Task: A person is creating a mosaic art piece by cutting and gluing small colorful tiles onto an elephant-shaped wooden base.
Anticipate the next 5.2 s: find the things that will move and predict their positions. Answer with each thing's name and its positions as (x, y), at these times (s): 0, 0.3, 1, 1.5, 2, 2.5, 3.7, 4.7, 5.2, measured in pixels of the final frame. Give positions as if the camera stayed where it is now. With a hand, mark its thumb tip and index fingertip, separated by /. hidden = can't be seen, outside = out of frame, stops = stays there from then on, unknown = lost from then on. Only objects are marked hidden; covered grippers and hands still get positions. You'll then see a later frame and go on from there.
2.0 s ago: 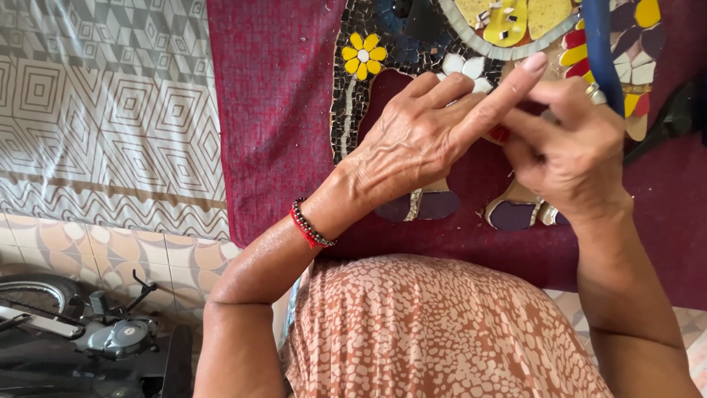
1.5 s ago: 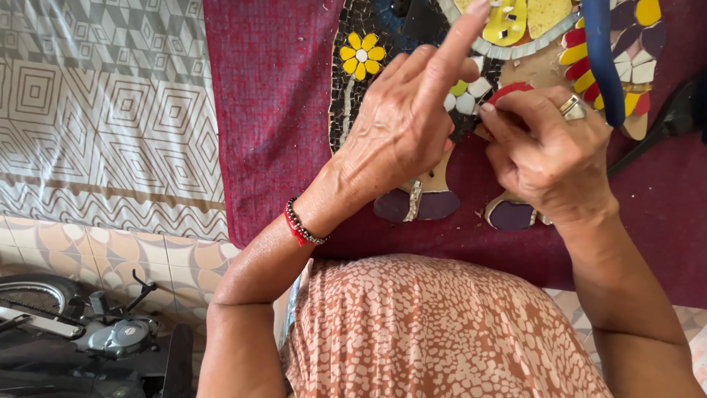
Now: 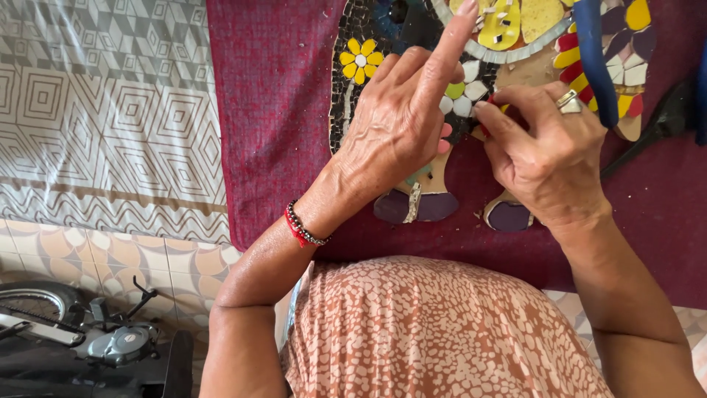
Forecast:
tiny black tile piece: hidden hidden hidden hidden hidden hidden (506, 87) (501, 100) (482, 111)
left hand: (426, 134)/(457, 20) (442, 76)/(492, 8) (446, 37)/(490, 21) (442, 38)/(463, 31) (447, 25)/outside (480, 34)/(500, 26) (500, 88)/(501, 92) (496, 94)/(492, 103) (429, 56)/(453, 42)
right hand: (481, 112)/(477, 105) (523, 96)/(516, 91) (528, 85)/(530, 81) (524, 85)/(528, 77) (518, 87)/(530, 78) (519, 82)/(524, 78) (502, 83)/(510, 82) (504, 91)/(506, 92) (479, 107)/(488, 106)

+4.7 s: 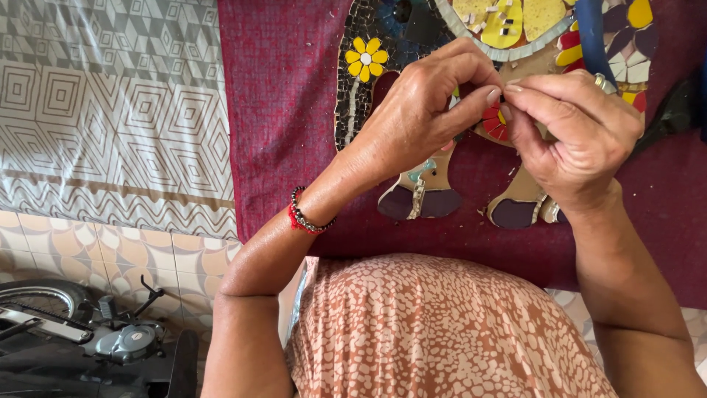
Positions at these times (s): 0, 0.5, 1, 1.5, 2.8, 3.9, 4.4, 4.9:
tiny black tile piece: (502, 96) (484, 108) (476, 109) (474, 109) (473, 111) hidden (474, 114) (473, 112)
left hand: (496, 90)/(493, 98) (431, 53)/(455, 39) (429, 70)/(445, 56) (430, 71)/(448, 56) (434, 95)/(454, 79) (466, 109)/(467, 111) (457, 122)/(458, 93) (459, 126)/(450, 99)
right hand: (506, 87)/(507, 89) (481, 104)/(490, 103) (478, 99)/(482, 105) (479, 98)/(482, 104) (487, 100)/(483, 108) (535, 93)/(510, 94) (481, 115)/(477, 110) (489, 108)/(483, 109)

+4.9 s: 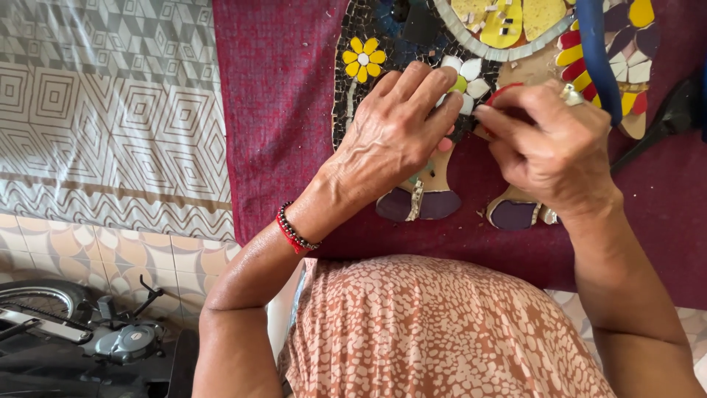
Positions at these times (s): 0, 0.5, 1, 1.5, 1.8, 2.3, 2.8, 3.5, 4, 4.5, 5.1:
blue-handled tile nippers with yellow collars: (593, 46) (593, 46) (593, 46) (593, 46) (593, 46) (593, 46) (593, 46) (571, 71) (565, 86) (570, 96) (608, 21)
left hand: (459, 127)/(450, 99) (464, 121)/(471, 109) (460, 116)/(469, 104) (414, 17)/outside (417, 15)/(448, 17) (485, 41)/(495, 35) (474, 70)/(482, 65) (469, 51)/(484, 13) (445, 167)/(499, 58) (464, 136)/(509, 69) (472, 54)/(454, 9)
right hand: (489, 109)/(483, 109) (489, 104)/(492, 98) (483, 100)/(495, 97) (527, 95)/(509, 89) (540, 76)/(525, 70) (563, 52)/outside (577, 57)/outside (590, 82)/(616, 41) (587, 104)/(585, 43) (598, 108)/(582, 67) (564, 88)/outside

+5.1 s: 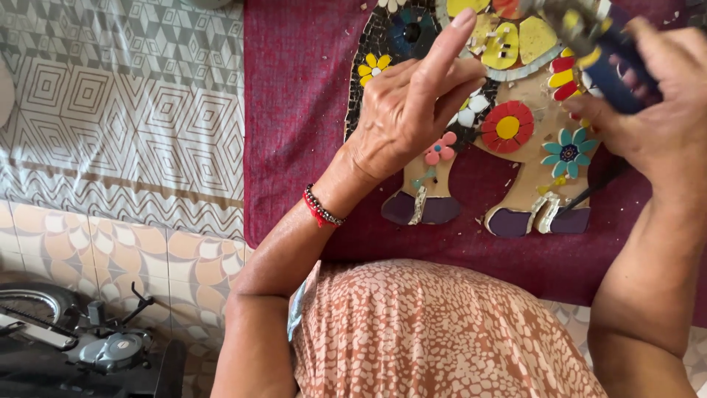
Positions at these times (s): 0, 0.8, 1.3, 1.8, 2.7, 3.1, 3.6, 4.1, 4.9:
blue-handled tile nippers with yellow collars: (593, 48) (594, 31) (633, 11) (614, 22) (594, 53) (601, 48) (565, 74) (557, 75) (554, 83)
tiny black tile piece: hidden hidden (511, 90) (506, 94) (505, 96) (504, 90) (487, 62) (488, 61) (481, 69)
left hand: (477, 74)/(464, 34) (478, 93)/(512, 72) (499, 105)/(477, 64) (490, 103)/(486, 67) (494, 103)/(493, 70) (496, 98)/(470, 57) (475, 70)/(435, 32) (476, 69)/(443, 34) (467, 71)/(443, 32)
right hand: (558, 108)/(620, 30) (503, 93)/(527, 62) (517, 86)/(539, 61) (502, 99)/(526, 67) (500, 94)/(520, 72) (529, 84)/(530, 70) (589, 108)/(599, 54) (580, 108)/(594, 54) (560, 101)/(587, 70)

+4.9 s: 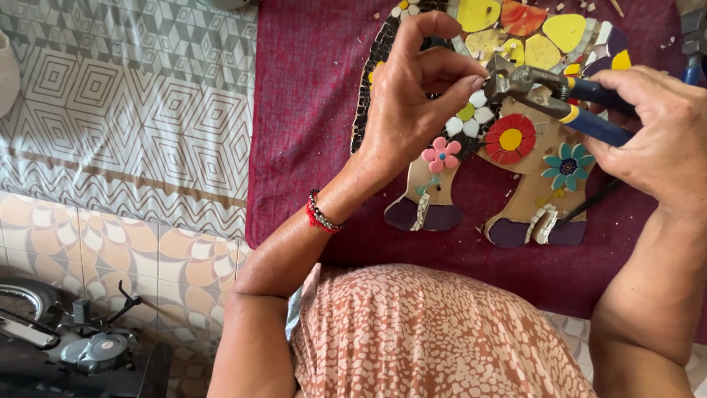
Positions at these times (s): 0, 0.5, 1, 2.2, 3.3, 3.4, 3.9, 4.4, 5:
blue-handled tile nippers with yellow collars: (560, 96) (565, 96) (559, 95) (563, 102) (645, 45) (644, 52) (628, 67) (596, 53) (578, 63)
left hand: (474, 82)/(453, 44) (483, 84)/(454, 51) (473, 84)/(458, 56) (481, 87)/(456, 61) (455, 64)/(480, 43) (453, 54)/(475, 41) (476, 31)/(484, 37) (508, 49)/(503, 40) (488, 49)/(495, 34)
right hand: (560, 115)/(586, 86) (575, 113)/(592, 77) (579, 120)/(595, 71) (558, 132)/(587, 89) (640, 70)/(660, 20) (631, 65)/(650, 42) (604, 73)/(623, 73) (603, 80)/(624, 48) (592, 98)/(615, 46)

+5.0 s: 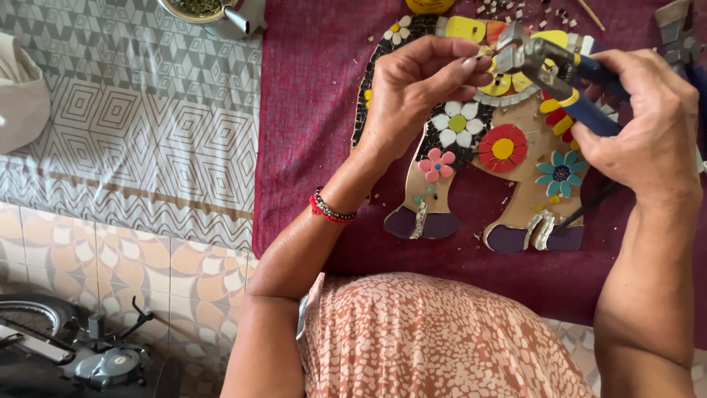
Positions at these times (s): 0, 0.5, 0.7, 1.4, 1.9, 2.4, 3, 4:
blue-handled tile nippers with yellow collars: (563, 75) (559, 87) (560, 89) (561, 96) (563, 97) (575, 75) (556, 77) (556, 77)
tiny black tile piece: (486, 56) (490, 68) (492, 69) (494, 73) (495, 74) (491, 61) (499, 80) (511, 119)
left hand: (472, 65)/(479, 51) (480, 75)/(490, 63) (483, 75)/(493, 66) (485, 78)/(494, 71) (488, 77)/(497, 71) (480, 66)/(489, 61) (489, 80)/(497, 78) (506, 119)/(517, 113)
right hand: (579, 107)/(597, 58) (582, 126)/(581, 63) (583, 128)/(580, 65) (582, 126)/(577, 83) (570, 123)/(580, 83) (544, 124)/(594, 61) (556, 84)/(627, 8) (514, 113)/(516, 116)

